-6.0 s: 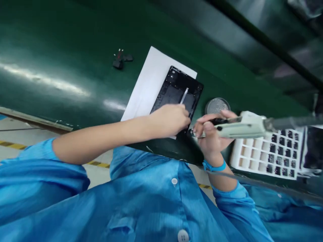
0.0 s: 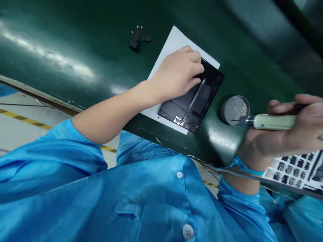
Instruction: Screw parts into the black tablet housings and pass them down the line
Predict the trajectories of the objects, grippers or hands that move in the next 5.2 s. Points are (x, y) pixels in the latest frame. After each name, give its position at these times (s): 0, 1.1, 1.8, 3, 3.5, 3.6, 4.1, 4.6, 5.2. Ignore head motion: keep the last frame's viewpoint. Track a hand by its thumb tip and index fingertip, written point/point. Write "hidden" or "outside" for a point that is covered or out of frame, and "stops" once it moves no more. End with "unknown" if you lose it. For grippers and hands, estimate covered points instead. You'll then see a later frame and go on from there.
pale green electric screwdriver: hidden outside (321, 104) outside outside outside (317, 50) (305, 50) outside
small black plastic part: (146, 38) (147, 33) hidden (228, 77) hidden hidden hidden hidden hidden
left hand: (199, 87)/(202, 89) (151, 42)/(144, 29) unknown

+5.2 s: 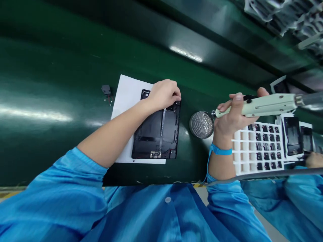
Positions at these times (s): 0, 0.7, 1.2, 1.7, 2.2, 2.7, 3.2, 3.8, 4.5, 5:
pale green electric screwdriver: (260, 106) (251, 102) (231, 72) (210, 74) (234, 82) (309, 160) (267, 149) (276, 150) (261, 157) (239, 138)
black tablet housing on white sheet: (157, 126) (157, 126) (157, 126) (157, 126) (157, 126) (157, 126) (157, 126) (161, 132) (143, 135) (171, 96)
left hand: (180, 97)/(179, 99) (179, 96)/(179, 98) (179, 96)/(180, 98) (177, 96)/(181, 99) (176, 96)/(179, 96) (127, 137)/(109, 122) (128, 132)/(125, 126) (134, 125)/(126, 109) (106, 126)/(109, 130) (136, 75)/(135, 68)
right hand: (242, 95)/(261, 89) (231, 92)/(243, 89) (212, 65)/(227, 53) (199, 65)/(209, 56) (202, 74)/(211, 70) (213, 124)/(225, 115) (201, 122)/(207, 112) (203, 126)/(199, 116) (195, 134)/(192, 121) unknown

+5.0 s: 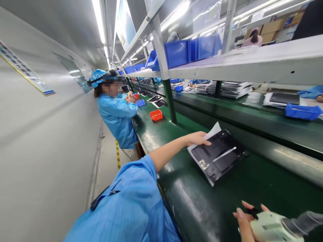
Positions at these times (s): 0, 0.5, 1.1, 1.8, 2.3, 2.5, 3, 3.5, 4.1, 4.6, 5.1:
pale green electric screwdriver: (271, 214) (260, 197) (272, 193) stops
black tablet housing on white sheet: (219, 155) (232, 136) (205, 126) stops
round perforated screw dish: hidden hidden (273, 236) outside (260, 239) (253, 236) (255, 235) (255, 233) (263, 241) outside (255, 234)
left hand: (212, 147)/(213, 144) (229, 138)/(233, 134) (236, 170)/(241, 172) (239, 172)/(244, 174) (239, 173)/(245, 176) (240, 173)/(245, 176) (240, 175)/(246, 179) stops

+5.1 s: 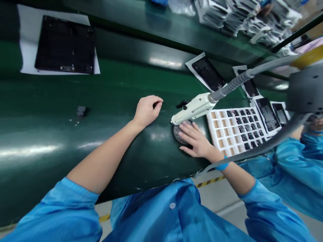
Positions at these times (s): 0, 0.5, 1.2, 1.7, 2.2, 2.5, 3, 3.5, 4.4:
round perforated screw dish: (183, 132) (188, 130) (189, 129) (184, 130) (187, 124) (188, 127) (181, 131) (183, 132) (187, 129)
left hand: (162, 103)/(165, 104) (162, 103)/(166, 104) (161, 99)/(163, 99) (145, 118)/(145, 119) (143, 115)/(144, 120) (145, 116)/(144, 121) (149, 116)/(144, 114) (151, 115)/(149, 116) (178, 121)/(178, 122)
right hand: (181, 151)/(179, 135) (181, 139)/(193, 117) (185, 156)/(179, 143) (174, 146)/(173, 129) (178, 136)/(189, 114) (178, 138)/(191, 116) (173, 150)/(173, 132) (177, 158)/(174, 142) (179, 138)/(192, 116)

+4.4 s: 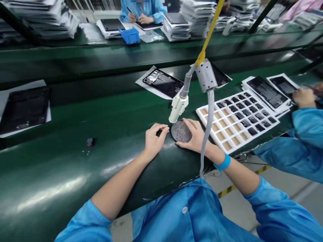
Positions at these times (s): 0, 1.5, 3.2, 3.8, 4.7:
black tablet housing on white sheet: (163, 83) (163, 83) (132, 92) (151, 152) (155, 155)
round perforated screw dish: (181, 132) (182, 135) (183, 132) (185, 134) (186, 138)
left hand: (167, 128)/(168, 128) (163, 124)/(163, 124) (123, 98)/(119, 95) (136, 156)/(132, 150) (144, 157)/(138, 150)
right hand: (177, 143)/(182, 119) (177, 150)/(176, 130) (177, 143)/(184, 122) (179, 143)/(186, 120) (180, 154)/(189, 124)

